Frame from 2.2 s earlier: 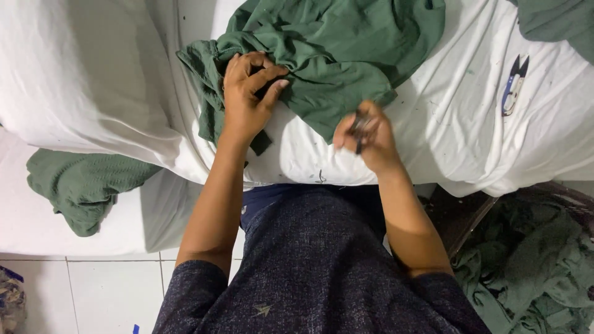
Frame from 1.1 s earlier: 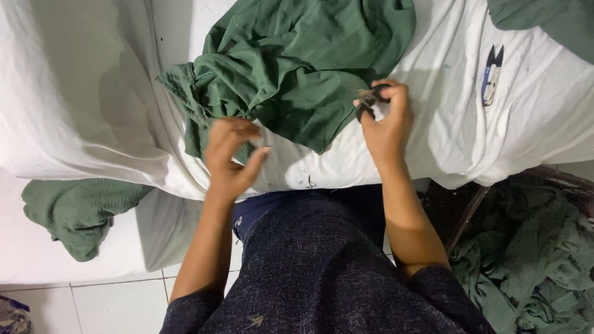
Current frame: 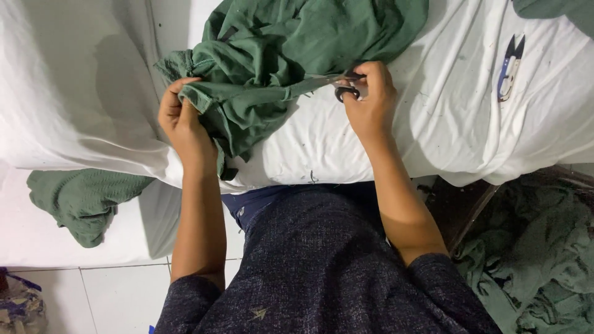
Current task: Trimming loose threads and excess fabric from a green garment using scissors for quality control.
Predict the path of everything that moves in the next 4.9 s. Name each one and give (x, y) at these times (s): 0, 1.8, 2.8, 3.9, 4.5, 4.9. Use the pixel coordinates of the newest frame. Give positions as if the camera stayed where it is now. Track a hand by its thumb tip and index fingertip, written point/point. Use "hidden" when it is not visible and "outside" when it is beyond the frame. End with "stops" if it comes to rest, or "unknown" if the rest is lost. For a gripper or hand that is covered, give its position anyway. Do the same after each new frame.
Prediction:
green garment: (283, 56) (254, 0) outside (286, 43) (284, 48) (288, 48)
black-handled scissors: (343, 83) outside hidden (322, 86) (330, 75) (311, 118)
left hand: (191, 89)/(197, 84) outside (149, 1)/outside (253, 69)/(246, 58) (262, 156)/(256, 162) (262, 79)/(259, 62)
right hand: (350, 87)/(356, 75) outside unknown

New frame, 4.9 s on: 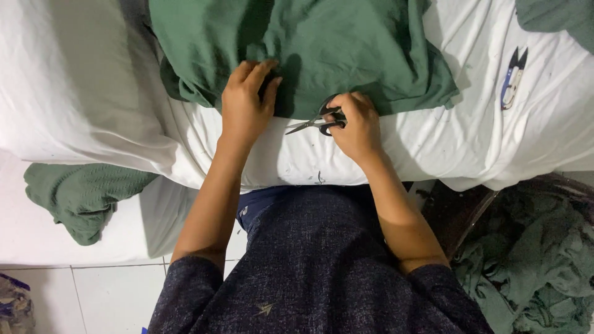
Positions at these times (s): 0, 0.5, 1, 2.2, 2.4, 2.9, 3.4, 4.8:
green garment: (302, 51) (297, 53) (301, 49) (340, 4) (299, 37) (289, 64) (289, 69) (278, 46)
black-handled scissors: (320, 120) (373, 126) (326, 118) (411, 101) (428, 97) (399, 116) (406, 102) (415, 42)
left hand: (275, 80)/(272, 63) (271, 68)/(271, 75) (295, 131)/(289, 135) (197, 21)/(192, 21) (218, 76)/(214, 71) (227, 93)/(214, 82) (239, 108)/(221, 83) (216, 117)/(211, 116)
right hand: (335, 117)/(335, 107) (355, 130)/(372, 116) (328, 113)/(337, 105) unknown

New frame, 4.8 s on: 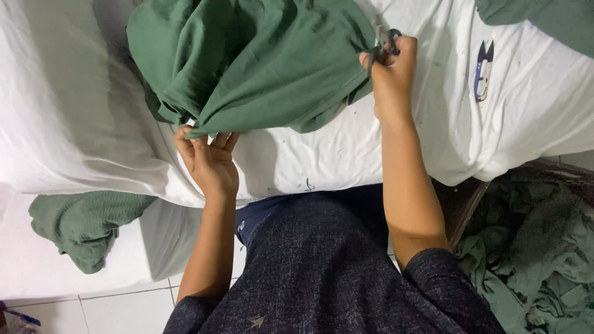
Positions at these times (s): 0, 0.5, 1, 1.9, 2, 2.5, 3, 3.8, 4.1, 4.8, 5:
green garment: (251, 63) (223, 16) (248, 94) (341, 30) (312, 51) (286, 67) (274, 68) (268, 73) (263, 72) stops
black-handled scissors: (381, 46) (385, 59) (389, 71) (452, 46) (463, 42) (396, 74) (427, 55) (319, 73) (318, 66) (313, 74) (314, 59)
left hand: (199, 134)/(195, 134) (80, 24)/outside (130, 116)/(118, 107) outside (194, 20)/outside (311, 150)/(291, 122) (232, 132)/(232, 107) (209, 136)/(215, 120) (213, 138)/(217, 120) (234, 125)/(221, 117) (232, 126)/(219, 118)

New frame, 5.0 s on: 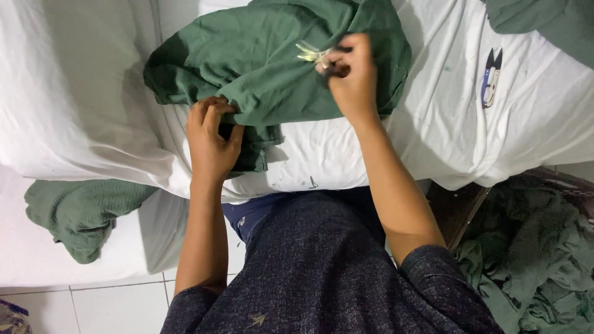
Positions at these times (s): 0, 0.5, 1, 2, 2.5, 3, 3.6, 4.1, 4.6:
green garment: (277, 67) (284, 61) (283, 64) (302, 59) (290, 64) (317, 28) (288, 57) (278, 43) (271, 20)
black-handled scissors: (327, 58) (397, 107) (437, 89) (473, 17) (380, 64) (372, 63) (363, 61) (416, 5) (424, 50)
left hand: (241, 120)/(230, 112) (234, 111)/(227, 104) (224, 114)/(223, 103) (198, 88)/(189, 61) (234, 122)/(214, 89) (101, 81)/(91, 51) (175, 115)/(182, 90) (205, 78)/(192, 51) outside/(99, 11)
right hand: (322, 67)/(342, 47) (374, 113)/(397, 97) (410, 97)/(432, 84) (451, 8)/outside (384, 80)/(404, 55) unknown

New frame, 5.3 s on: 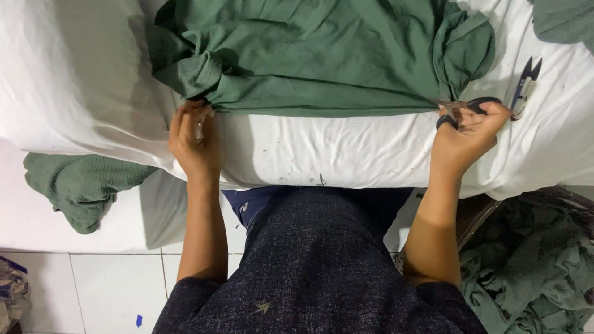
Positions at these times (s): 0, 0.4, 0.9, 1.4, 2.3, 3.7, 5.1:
green garment: (320, 56) (322, 62) (319, 67) (317, 67) (316, 56) (292, 59) (288, 73)
black-handled scissors: (461, 109) (426, 101) (476, 105) (393, 102) (403, 133) (426, 61) (368, 145)
left hand: (203, 112)/(208, 110) (214, 111)/(190, 94) (183, 113)/(200, 108) (170, 103)/(174, 106) (212, 104)/(221, 85) (287, 96)/(287, 88) (334, 142)/(324, 114)
right hand: (450, 107)/(478, 107) (426, 114)/(448, 101) (471, 117)/(489, 112) (394, 105)/(412, 101) (387, 125)/(415, 121) (411, 73)/(448, 66) (346, 147)/(366, 142)

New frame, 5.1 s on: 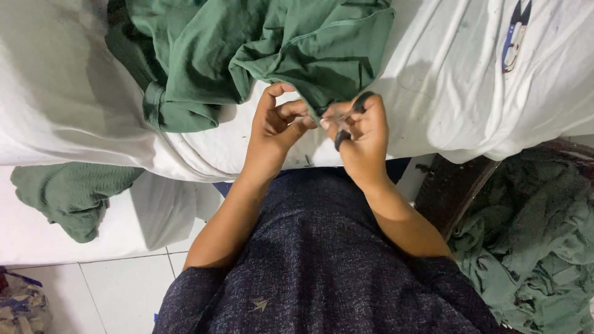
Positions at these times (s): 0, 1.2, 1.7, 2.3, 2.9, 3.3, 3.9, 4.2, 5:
green garment: (251, 48) (249, 50) (252, 56) (250, 59) (250, 63) (249, 63) (249, 64) (249, 60) (262, 60)
black-handled scissors: (347, 117) (406, 110) (373, 104) (380, 109) (365, 106) (344, 119) (400, 119) (392, 132) (396, 124)
left hand: (311, 118)/(296, 89) (273, 110)/(271, 82) (287, 115)/(279, 87) (290, 112)/(293, 90) (281, 112)/(279, 101) (331, 146)/(322, 116) (289, 119)/(297, 106) (289, 118)/(296, 108) (306, 127)/(309, 121)
right hand: (325, 121)/(344, 113) (360, 112)/(402, 89) (346, 109)/(375, 93) (346, 109)/(382, 95) (362, 112)/(377, 100) (334, 124)/(355, 109) (357, 129)/(389, 89) (350, 135)/(373, 127) (390, 132)/(407, 119)

